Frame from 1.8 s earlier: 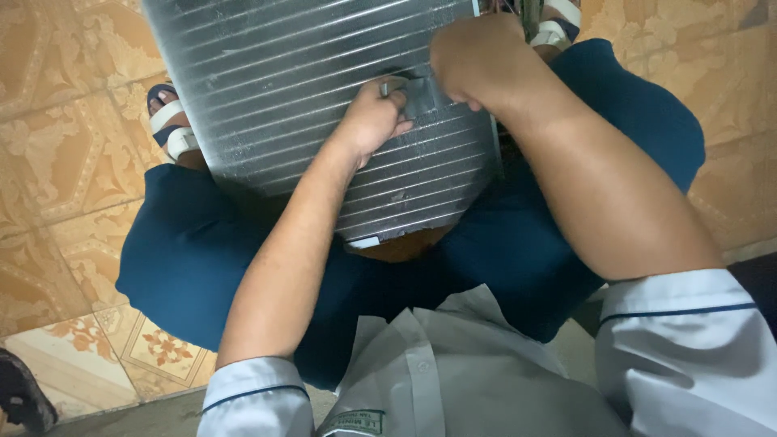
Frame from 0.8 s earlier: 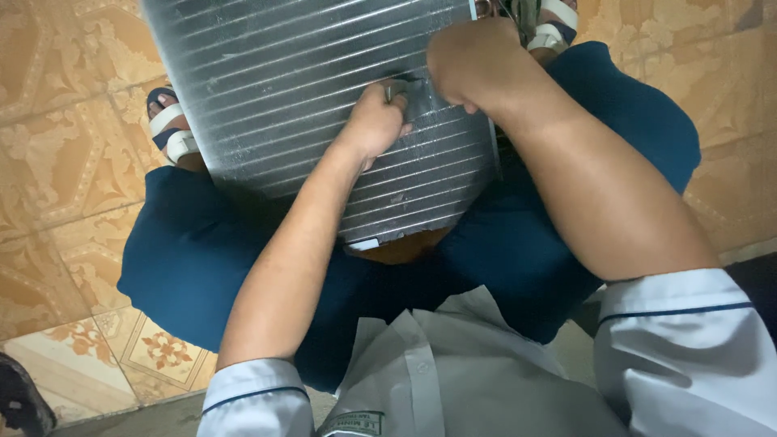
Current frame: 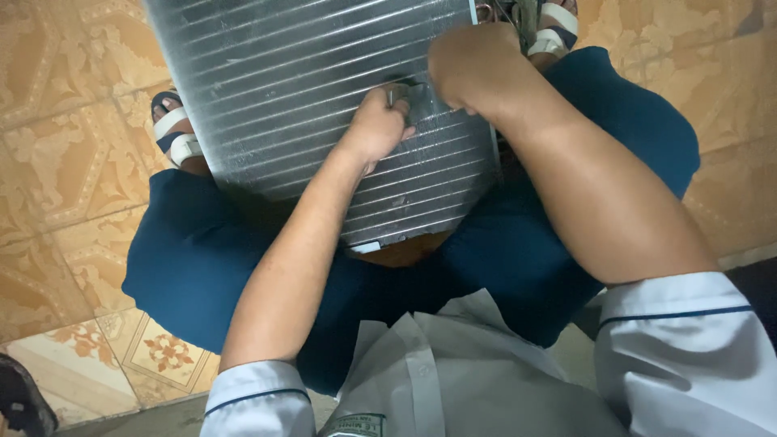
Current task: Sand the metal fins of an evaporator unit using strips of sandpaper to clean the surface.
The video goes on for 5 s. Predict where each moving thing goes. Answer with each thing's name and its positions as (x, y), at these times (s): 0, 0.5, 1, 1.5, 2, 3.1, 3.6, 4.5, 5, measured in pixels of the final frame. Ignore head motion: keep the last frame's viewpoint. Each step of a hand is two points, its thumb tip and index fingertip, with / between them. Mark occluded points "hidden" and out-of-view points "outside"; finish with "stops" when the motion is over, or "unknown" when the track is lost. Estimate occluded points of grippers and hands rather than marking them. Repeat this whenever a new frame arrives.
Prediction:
left hand: (401, 105)/(407, 90) (400, 99)/(403, 83) (399, 96)/(405, 84) (399, 96)/(408, 85) (401, 95)/(407, 81) (405, 94)/(415, 83) (404, 95)/(418, 87) (403, 92)/(409, 77) (402, 89)/(415, 79)
right hand: (462, 95)/(472, 103) (463, 85)/(473, 88) (467, 90)/(468, 87) (465, 93)/(468, 94) (465, 88)/(468, 87) (469, 89)/(465, 81) (462, 81)/(461, 68) (457, 70)/(461, 67) (465, 74)/(462, 72)

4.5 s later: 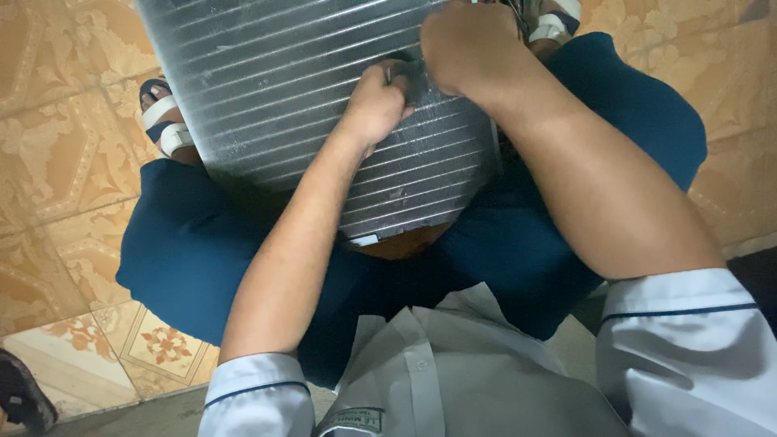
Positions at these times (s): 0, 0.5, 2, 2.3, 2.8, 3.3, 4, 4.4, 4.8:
left hand: (400, 80)/(406, 65) (399, 77)/(412, 67) (397, 80)/(402, 73) (401, 80)/(412, 73) (401, 84)/(413, 80) (398, 88)/(411, 78) (403, 85)/(413, 75) (408, 87)/(410, 73) (403, 76)/(420, 68)
right hand: (455, 57)/(460, 54) (465, 61)/(461, 59) (462, 75)/(464, 77) (467, 86)/(462, 78) (464, 83)/(464, 92) (464, 88)/(463, 91) (464, 84)/(463, 83) (464, 83)/(465, 84) (461, 73)/(471, 82)

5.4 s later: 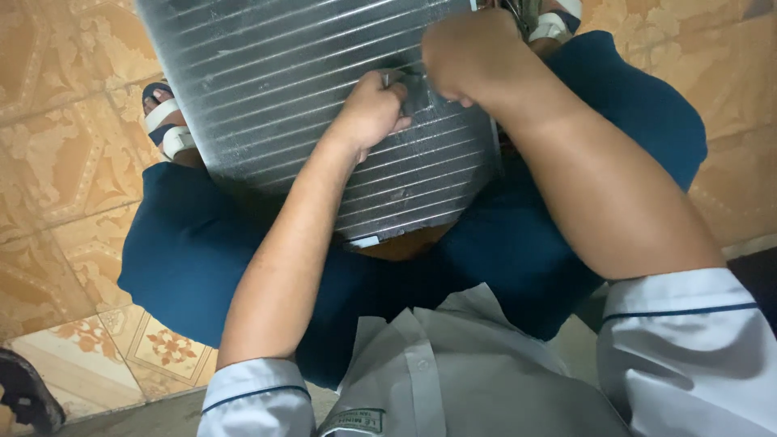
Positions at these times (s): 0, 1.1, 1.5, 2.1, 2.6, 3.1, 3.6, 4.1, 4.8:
left hand: (396, 90)/(404, 82) (398, 87)/(408, 81) (403, 93)/(410, 79) (403, 97)/(414, 88) (410, 100)/(419, 85) (403, 92)/(411, 98) (408, 101)/(413, 92) (406, 101)/(417, 93) (408, 101)/(419, 106)
right hand: (470, 89)/(465, 86) (466, 88)/(466, 93) (461, 84)/(464, 100) (469, 97)/(463, 100) (460, 87)/(461, 95) (458, 73)/(459, 97) (459, 83)/(460, 105) (466, 92)/(458, 100) (463, 89)/(460, 103)

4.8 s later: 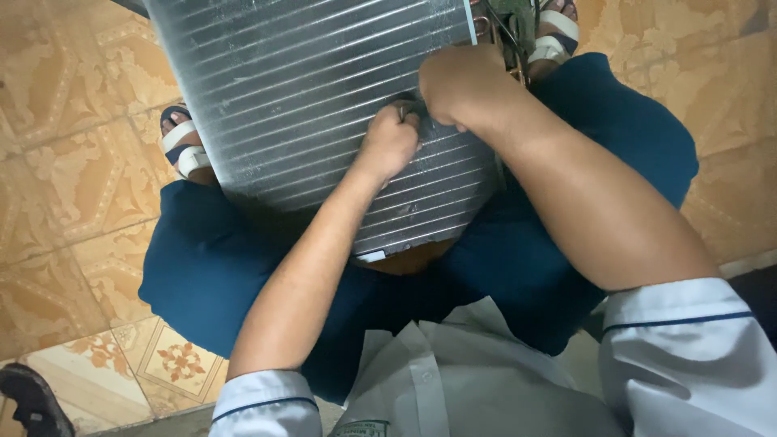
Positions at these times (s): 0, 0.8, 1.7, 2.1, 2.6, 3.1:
left hand: (410, 119)/(421, 123) (414, 119)/(420, 108) (412, 125)/(419, 114) (410, 118)/(415, 111) (407, 115)/(409, 101) (408, 120)/(413, 107)
right hand: (463, 107)/(460, 120) (467, 112)/(460, 117) (459, 108)/(450, 106) (458, 103)/(450, 103) (447, 100)/(452, 99) (450, 103)/(447, 102)

